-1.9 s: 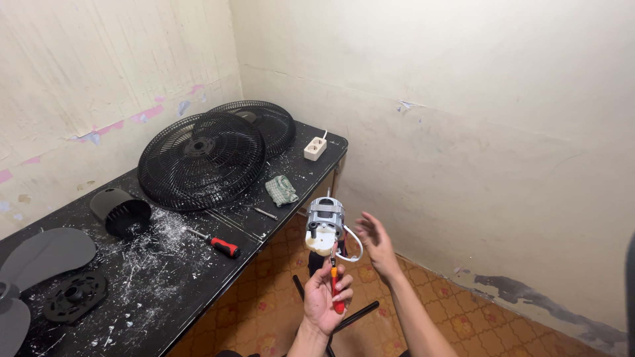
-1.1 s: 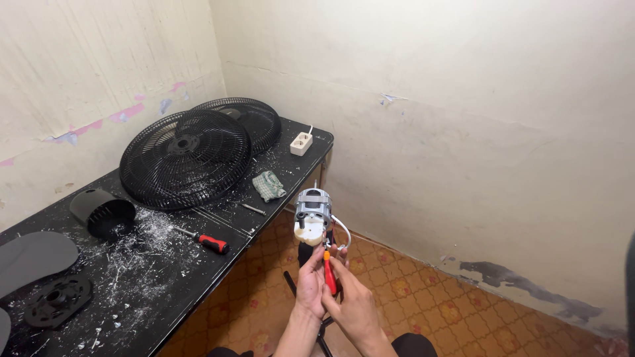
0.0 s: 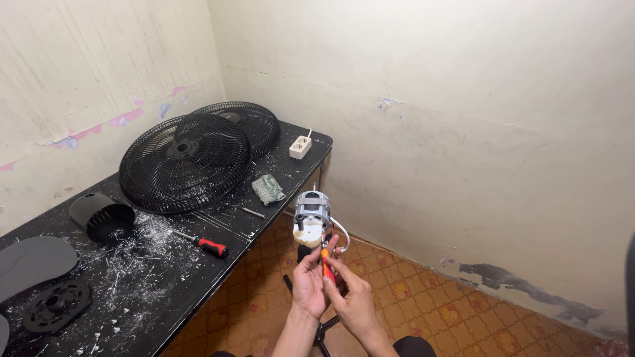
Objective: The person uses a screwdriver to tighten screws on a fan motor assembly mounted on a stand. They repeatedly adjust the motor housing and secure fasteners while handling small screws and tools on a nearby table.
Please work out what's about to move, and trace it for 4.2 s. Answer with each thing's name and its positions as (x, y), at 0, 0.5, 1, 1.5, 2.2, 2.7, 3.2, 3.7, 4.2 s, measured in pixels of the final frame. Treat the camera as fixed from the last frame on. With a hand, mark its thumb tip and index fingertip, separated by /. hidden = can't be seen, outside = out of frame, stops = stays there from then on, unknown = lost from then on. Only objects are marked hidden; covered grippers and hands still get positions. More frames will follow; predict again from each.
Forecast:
right hand: (325, 280)/(327, 259) (325, 292)/(322, 267) (335, 292)/(324, 269) (326, 288)/(332, 264) (328, 291)/(328, 269) (322, 289)/(328, 274) (333, 296)/(321, 273) (324, 291)/(327, 273) (323, 287)/(328, 267)

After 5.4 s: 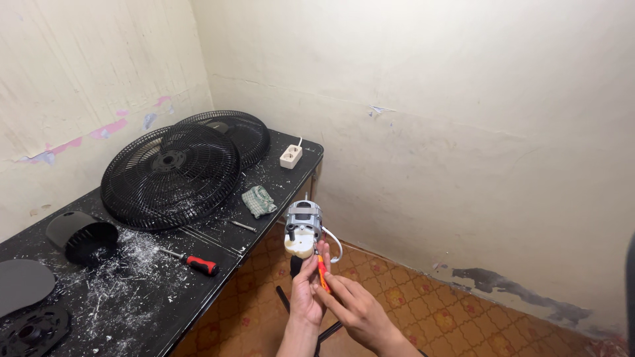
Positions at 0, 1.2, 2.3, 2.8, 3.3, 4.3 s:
small red and orange screwdriver: (321, 271) (320, 268) (335, 269) (319, 271) (333, 268) (334, 261)
left hand: (314, 258)/(318, 243) (314, 254)/(318, 241) (332, 209)/(319, 189) (324, 215)/(317, 208) (302, 215)/(302, 205) (282, 221)/(312, 217)
right hand: (334, 304)/(318, 284) (328, 293)/(327, 265) (336, 282)/(332, 252) (324, 270)/(322, 255) (330, 274)/(336, 259) (327, 255)/(327, 243)

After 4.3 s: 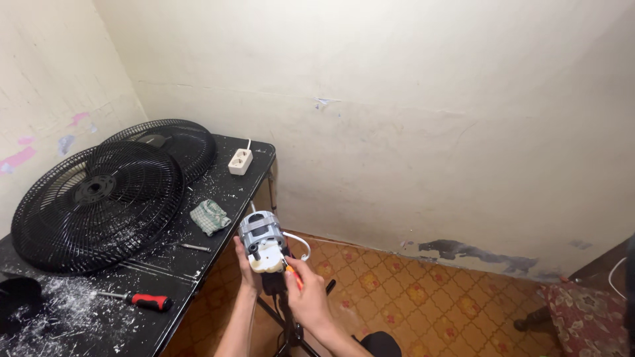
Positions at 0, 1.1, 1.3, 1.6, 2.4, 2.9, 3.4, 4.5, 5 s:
small red and orange screwdriver: (295, 276) (289, 258) (286, 260) (283, 263) (288, 259) (280, 255) (283, 263) (291, 262) (287, 258)
silver fan motor with white gearbox: (262, 238) (267, 223) stops
left hand: (234, 240)/(267, 229) (274, 258)/(277, 203) (269, 261)/(274, 210) (269, 257)/(275, 207) (271, 258)/(274, 208) (266, 256)/(271, 210) (267, 259)/(274, 212) stops
right hand: (286, 271)/(285, 257) (286, 275)/(283, 246) (280, 268)/(279, 248) (285, 259)/(281, 252) (290, 273)/(282, 247) (280, 260)/(280, 249) (280, 265)/(283, 256) (284, 254)/(282, 247) (287, 261)/(284, 251)

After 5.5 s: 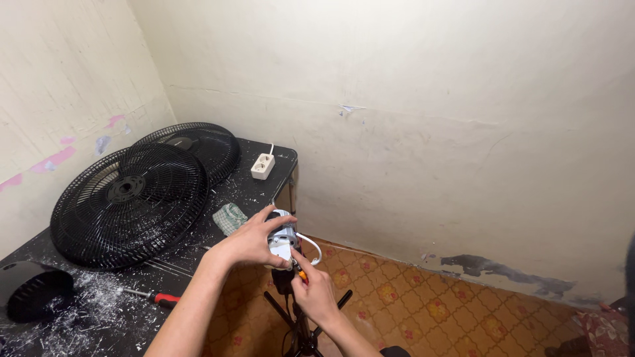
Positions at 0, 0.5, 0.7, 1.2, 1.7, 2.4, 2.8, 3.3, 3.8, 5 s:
small red and orange screwdriver: (304, 278) (310, 281) (308, 286) (306, 282) (305, 282) (297, 298) (307, 289) (300, 283) (299, 279) (304, 275)
left hand: (284, 269)/(294, 220) (296, 278)/(249, 225) (295, 272)/(273, 222) (293, 273)/(276, 224) (294, 272)/(278, 225) (293, 274)/(275, 225) (285, 296)/(290, 300) (294, 292)/(308, 288) (288, 283)/(306, 280) (291, 203)/(282, 200)
right hand: (298, 277)/(293, 249) (305, 281)/(304, 259) (302, 284)/(301, 264) (302, 280)/(302, 262) (300, 278)/(301, 267) (296, 282)/(294, 281) (304, 271)/(304, 264) (304, 269)/(304, 258) (312, 307)/(304, 286) (305, 288)/(300, 256)

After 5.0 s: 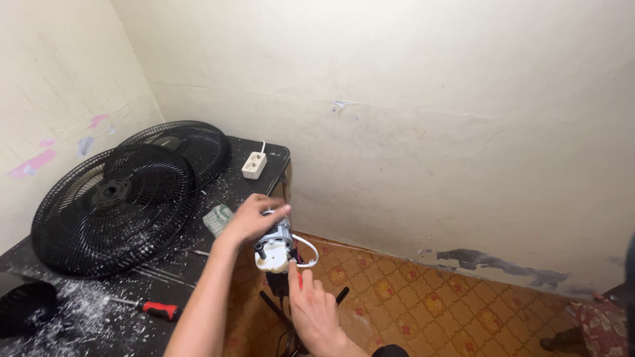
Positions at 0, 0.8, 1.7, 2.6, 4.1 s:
small red and orange screwdriver: (300, 281) (294, 271) (267, 324) (199, 280) (179, 281)
silver fan motor with white gearbox: (274, 237) (276, 240) (277, 251) stops
left hand: (285, 205)/(276, 202) (288, 211)/(281, 215) (136, 333)/(131, 334) outside outside
right hand: (302, 294)/(296, 261) (294, 282)/(298, 263) (273, 335)/(275, 316) (207, 286)/(204, 275) (203, 305)/(197, 292)

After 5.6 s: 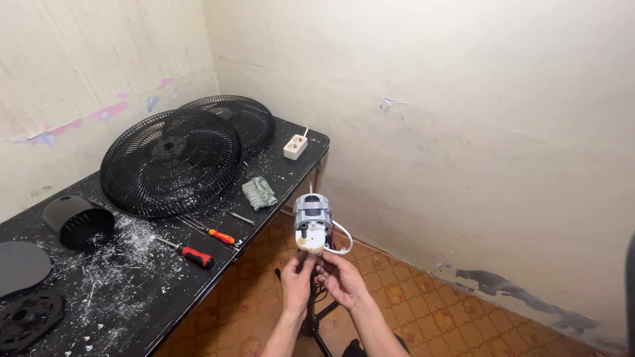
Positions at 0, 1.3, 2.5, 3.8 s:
left hand: (311, 255)/(315, 253) (308, 254)/(310, 251) (310, 253)/(312, 245) (207, 297)/(211, 289)
right hand: (328, 254)/(321, 253) (326, 246)/(316, 260) (322, 246)/(313, 260) (272, 297)/(272, 294)

